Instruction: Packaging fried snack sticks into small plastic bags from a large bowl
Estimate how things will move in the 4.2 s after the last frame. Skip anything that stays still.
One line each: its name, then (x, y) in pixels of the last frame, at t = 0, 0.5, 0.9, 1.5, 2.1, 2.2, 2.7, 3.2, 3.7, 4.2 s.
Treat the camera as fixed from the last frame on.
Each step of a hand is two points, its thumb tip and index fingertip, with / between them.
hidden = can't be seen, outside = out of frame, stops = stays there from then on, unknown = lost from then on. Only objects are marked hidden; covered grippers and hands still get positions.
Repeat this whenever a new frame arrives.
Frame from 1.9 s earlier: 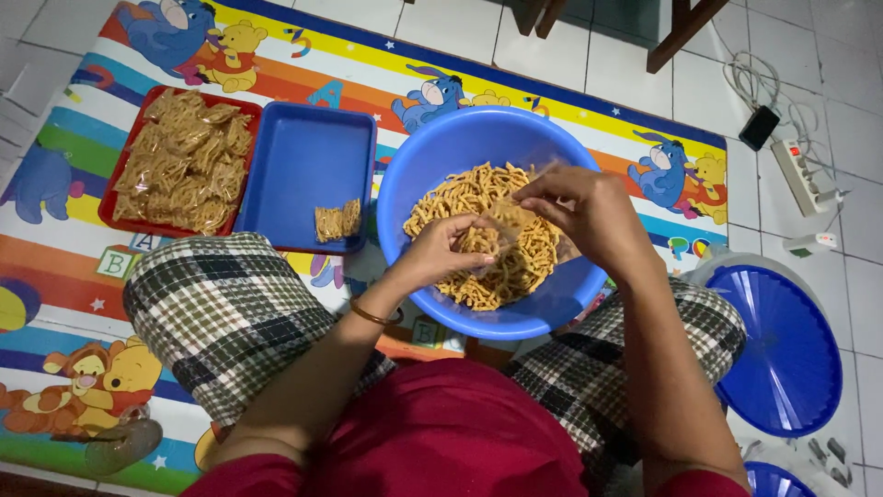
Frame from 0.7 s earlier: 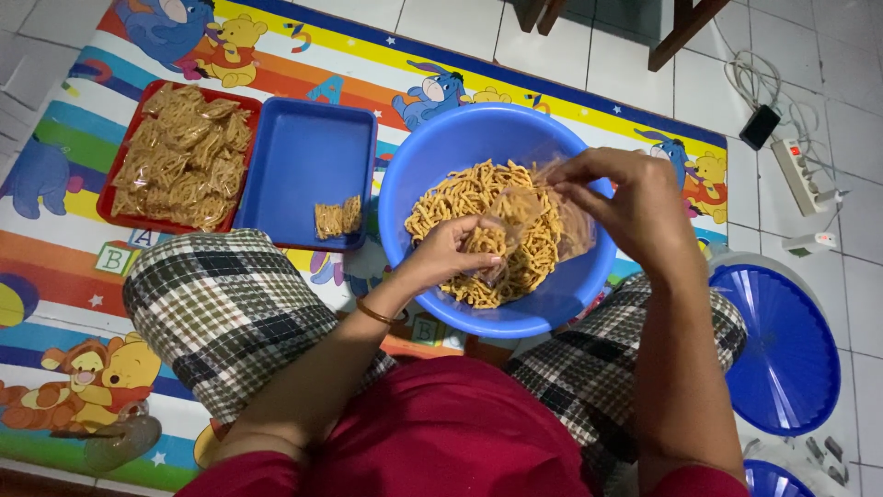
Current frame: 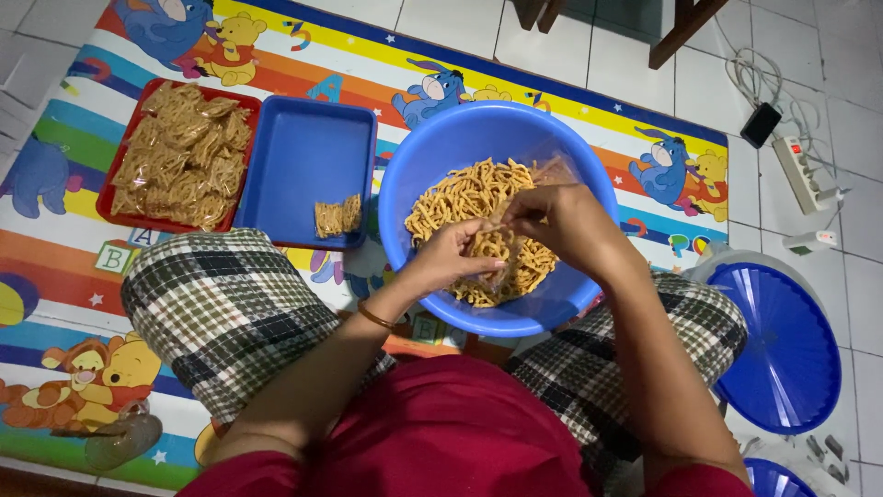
small clear plastic bag of snack sticks: (491, 254) (481, 332) (478, 360) (476, 369) (476, 369) (477, 369) (476, 349) (480, 334) (473, 349) (478, 359)
left hand: (499, 271)/(498, 232) (492, 342)/(494, 303) (497, 357)/(498, 324) (495, 357)/(496, 337) (501, 366)/(501, 342) (500, 362)/(500, 338) (492, 322)/(499, 302) (497, 309)/(507, 304) (488, 312)/(498, 297) (493, 327)/(508, 311)
right hand: (519, 230)/(514, 227) (512, 301)/(506, 306) (503, 338)/(498, 349) (502, 366)/(510, 360) (509, 348)/(506, 358) (505, 352)/(505, 357) (507, 340)/(505, 336) (521, 291)/(508, 235) (487, 296)/(501, 292) (499, 295)/(513, 297)

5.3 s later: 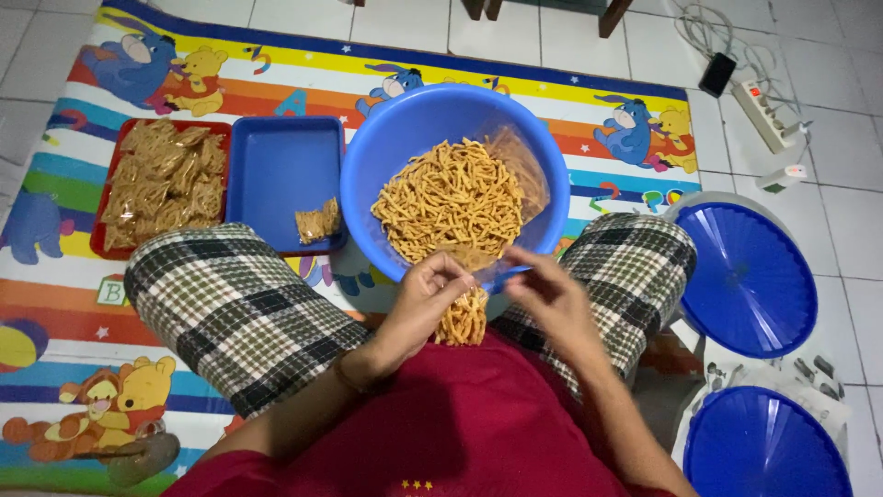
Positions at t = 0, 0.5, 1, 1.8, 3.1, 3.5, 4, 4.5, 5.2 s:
small clear plastic bag of snack sticks: (462, 306) (459, 316) (462, 318) (481, 241) (275, 232) (274, 225) (252, 195) stops
small clear plastic bag of snack sticks: hidden hidden hidden hidden (501, 153) (492, 143) (448, 141) (437, 184) (430, 188)
left hand: (473, 282)/(469, 280) (460, 288)/(464, 283) (442, 298)/(444, 316) (449, 251)/(453, 214) (272, 234)/(252, 240) (268, 217)/(240, 214) (368, 86)/(355, 62) (429, 181)/(427, 118) (423, 178)/(431, 158)
right hand: (507, 289)/(514, 252) (469, 293)/(468, 280) (487, 298)/(479, 308) (461, 252)/(465, 209) (502, 131)/(505, 111) (494, 117)/(495, 113) (463, 123)/(466, 115) (443, 147)/(444, 154) (444, 152)/(446, 159)

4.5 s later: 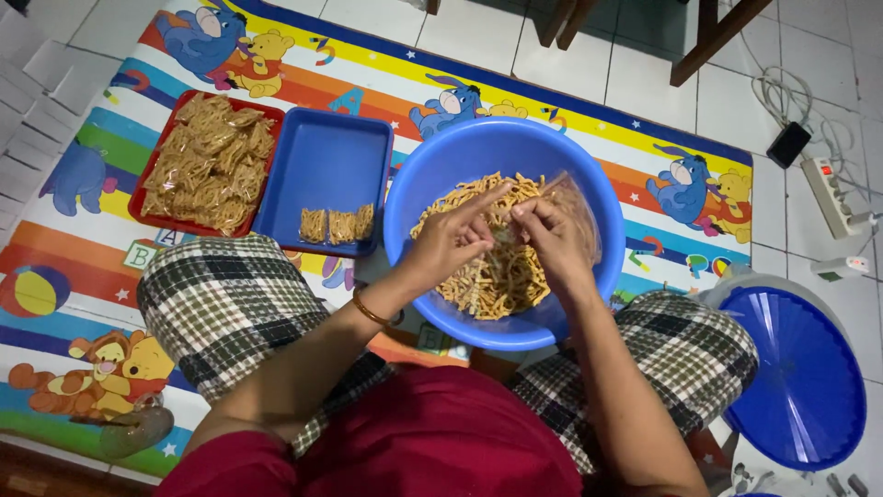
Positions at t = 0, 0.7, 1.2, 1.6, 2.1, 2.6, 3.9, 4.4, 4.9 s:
small clear plastic bag of snack sticks: (497, 248) (488, 251) (491, 257) (509, 261) (482, 218) (458, 186) (471, 209) (480, 255) (477, 258)
pinch of fried snack sticks: hidden hidden hidden hidden hidden hidden (518, 268) (534, 208) (513, 217)
left hand: (488, 243)/(503, 182) (483, 241)/(497, 224) (499, 242)/(501, 196) (499, 261)/(507, 259) (474, 224)/(467, 218) (449, 197)/(437, 173) (450, 227)/(460, 203) (463, 255)/(484, 221) (468, 245)/(485, 213)
right hand: (511, 211)/(509, 217) (510, 216)/(510, 222) (512, 217)/(517, 215) (516, 212)/(516, 214) (505, 229)/(511, 192) (533, 290)/(536, 255) (514, 284)/(514, 268) (533, 222)/(537, 207) (523, 231)/(524, 218)

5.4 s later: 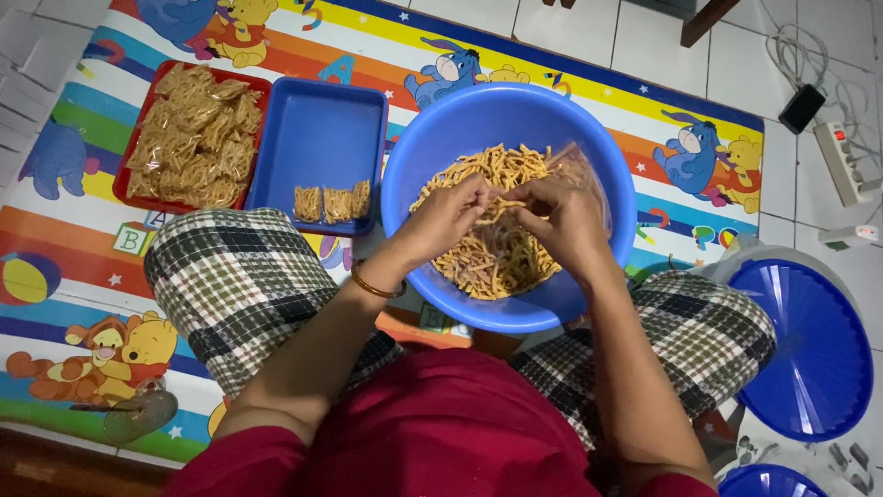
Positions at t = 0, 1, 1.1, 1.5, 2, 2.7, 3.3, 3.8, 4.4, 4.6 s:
small clear plastic bag of snack sticks: (483, 237) (485, 218) (485, 217) (488, 213) (497, 212) (494, 222) (480, 231) (481, 229) (482, 229) (479, 222)
pinch of fried snack sticks: hidden hidden hidden hidden (536, 245) (533, 198) (497, 193) (504, 183) hidden hidden
left hand: (481, 210)/(481, 205) (488, 200)/(488, 198) (490, 198)/(489, 196) (486, 199)/(483, 199) (484, 211)/(502, 197) (488, 211)/(494, 209) (485, 200)/(491, 191) stops
right hand: (514, 215)/(512, 205) (551, 247)/(550, 230) (552, 265)/(547, 233) (535, 274)/(537, 237) (538, 272)/(540, 249) (540, 226)/(541, 198) (514, 207)/(515, 188) (518, 194)/(522, 182) (513, 204)/(512, 198) (543, 185)/(535, 168)

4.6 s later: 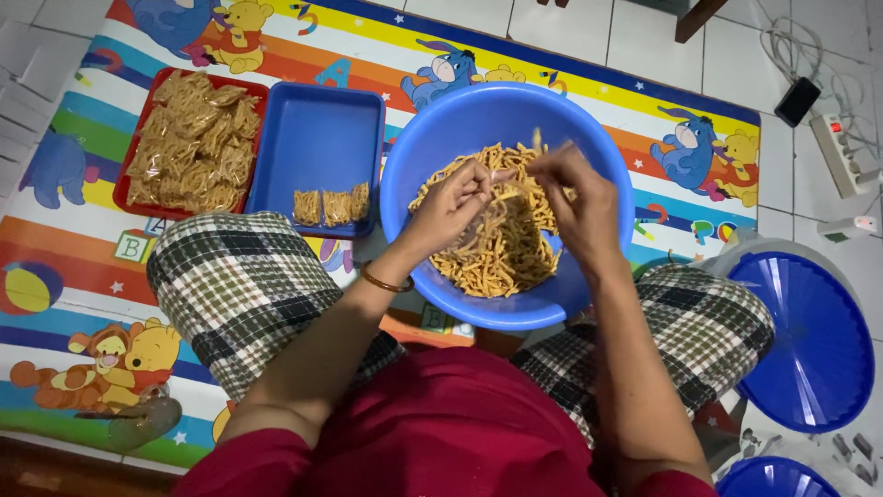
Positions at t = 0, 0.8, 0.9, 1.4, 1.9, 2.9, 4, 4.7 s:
small clear plastic bag of snack sticks: (479, 221) (491, 218) (491, 214) (504, 187) (496, 179) (493, 190) (497, 202) (500, 198)
pinch of fried snack sticks: hidden hidden hidden hidden hidden (536, 246) (530, 184) (521, 176)
left hand: (484, 194)/(485, 194) (485, 193)/(491, 189) (488, 191)/(495, 188) (480, 186)/(489, 170) (467, 171)/(483, 166) (476, 194)/(482, 179) (486, 218)/(487, 190) (485, 215)/(484, 188)
right hand: (542, 183)/(534, 166) (502, 199)/(503, 190) (500, 204)/(502, 199) (526, 182)/(526, 176) (532, 253)/(547, 243) (535, 256)/(544, 245) (545, 199)/(553, 190) (534, 186)/(544, 179)

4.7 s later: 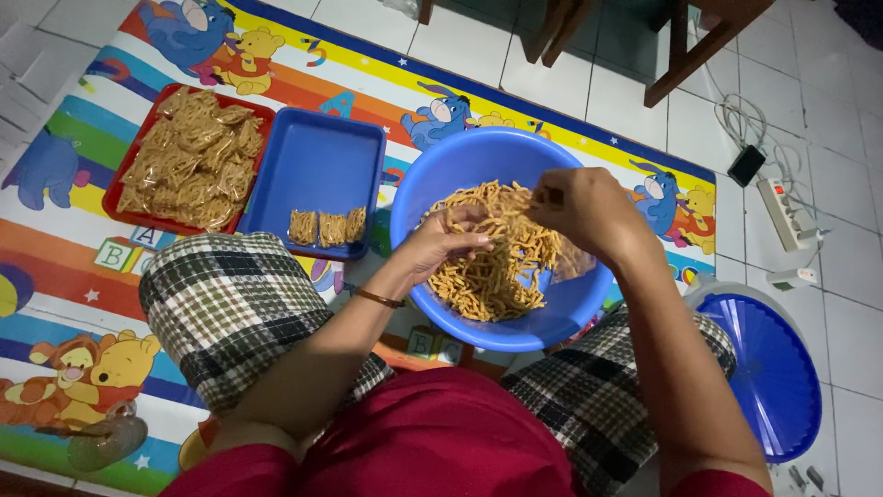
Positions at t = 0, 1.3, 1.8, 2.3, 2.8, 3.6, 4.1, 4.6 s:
small clear plastic bag of snack sticks: (499, 225) (490, 216) (490, 220) (490, 207) (485, 209) (495, 204) (501, 214) (511, 220)
left hand: (483, 240)/(484, 214) (483, 239)/(486, 215) (481, 234)/(489, 206) (474, 224)/(481, 203) (479, 235)/(486, 212) (465, 201)/(491, 186) (482, 209)/(496, 192) (498, 240)/(509, 197)
right hand: (534, 216)/(543, 210) (526, 211)/(527, 185) (523, 214)/(517, 203) (529, 209)/(530, 189) (516, 202)/(511, 191) (531, 204)/(536, 190) (537, 209)/(537, 194) (554, 204)/(555, 196)

